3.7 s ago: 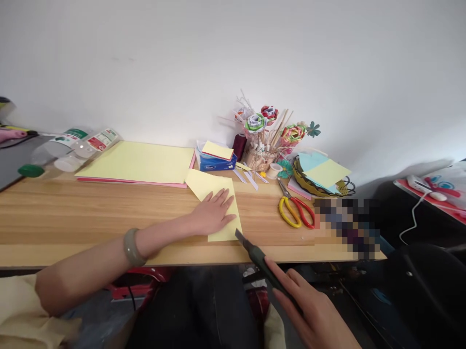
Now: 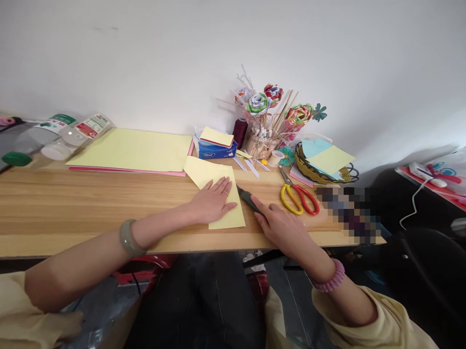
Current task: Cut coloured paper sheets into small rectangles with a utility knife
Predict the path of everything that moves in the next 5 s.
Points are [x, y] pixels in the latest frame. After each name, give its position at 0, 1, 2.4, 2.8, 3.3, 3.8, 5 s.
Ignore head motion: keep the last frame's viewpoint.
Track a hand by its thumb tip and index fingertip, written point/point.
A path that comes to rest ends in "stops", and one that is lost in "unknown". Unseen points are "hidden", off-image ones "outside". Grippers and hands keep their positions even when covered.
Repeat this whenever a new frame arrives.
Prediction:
dark green utility knife: [250, 202] [245, 171] [260, 181] stops
yellow paper sheet: [219, 191] [219, 191] [222, 195] [222, 196] [222, 196] [227, 209] [224, 206]
yellow paper strip: hidden hidden hidden [292, 182] [279, 180] outside hidden
left hand: [236, 203]/[231, 183] [236, 204]/[232, 185] [224, 197]/[223, 183] [224, 197]/[223, 184] [223, 198]/[223, 184] [229, 210]/[232, 198] [194, 222]/[188, 228]
right hand: [258, 214]/[253, 197] [247, 184]/[251, 175] unknown

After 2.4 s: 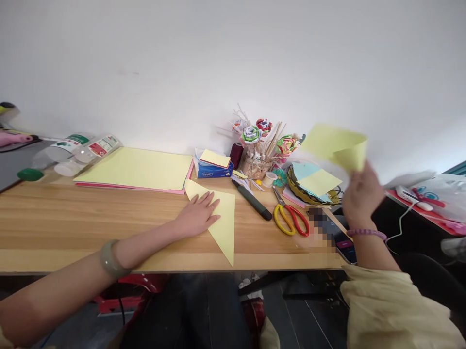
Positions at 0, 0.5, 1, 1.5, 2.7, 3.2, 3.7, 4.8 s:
yellow paper sheet: [217, 213] [217, 214] [218, 215] [221, 228] [218, 224] [213, 225] [199, 222] [197, 245]
yellow paper strip: hidden [284, 202] [271, 200] [428, 138] hidden hidden hidden hidden
left hand: [219, 215]/[218, 201] [219, 216]/[219, 202] [218, 216]/[219, 203] [223, 229]/[227, 216] [189, 240]/[182, 246] [193, 228]/[190, 234] [187, 221]/[178, 223] [162, 276]/[190, 251]

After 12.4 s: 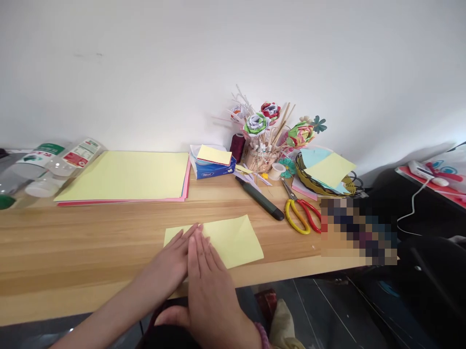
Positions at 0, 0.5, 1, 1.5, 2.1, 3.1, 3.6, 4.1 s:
yellow paper sheet: [216, 245] [210, 247] [207, 245] [209, 247] [211, 246] [219, 261] [224, 282] [217, 258]
left hand: [196, 251]/[206, 237] [196, 254]/[206, 238] [259, 306]/[247, 264] [159, 303]/[173, 280] [157, 300]/[172, 279] [192, 308]/[192, 291] [194, 295]/[212, 292] [197, 283]/[207, 286]
right hand: [156, 311]/[190, 240] [236, 306]/[247, 247] [242, 285]/[249, 247] [239, 309]/[251, 244] [170, 340]/[180, 288] [260, 286]/[258, 281] [254, 294]/[235, 276] [241, 269]/[235, 267]

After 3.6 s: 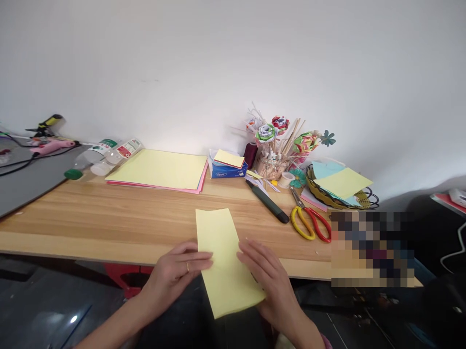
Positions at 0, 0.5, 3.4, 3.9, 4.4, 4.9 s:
yellow paper sheet: [226, 260] [222, 239] hidden hidden [221, 235] [220, 236]
right hand: [252, 279]/[236, 256] [242, 249]/[237, 249] unknown

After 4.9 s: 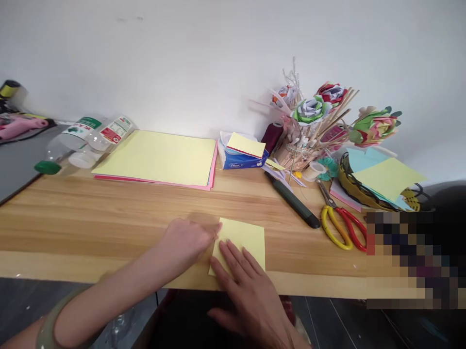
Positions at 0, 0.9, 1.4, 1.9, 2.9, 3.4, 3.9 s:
dark green utility knife: [293, 202] [293, 202] [293, 202] [289, 197] [273, 333] [269, 317] [268, 317]
yellow paper sheet: [240, 248] [240, 249] [241, 245] [220, 235] [221, 241] [221, 243] [219, 239]
left hand: [203, 233]/[213, 228] [213, 266]/[216, 223] [213, 265]/[217, 224] [218, 262]/[207, 248] [224, 264]/[227, 246] [228, 279]/[228, 248] [240, 258]/[247, 227]
right hand: [209, 310]/[210, 259] [210, 335]/[220, 275] [272, 312]/[268, 277] [297, 224]/[305, 206] outside/[282, 339] outside/[277, 318] outside/[274, 317]

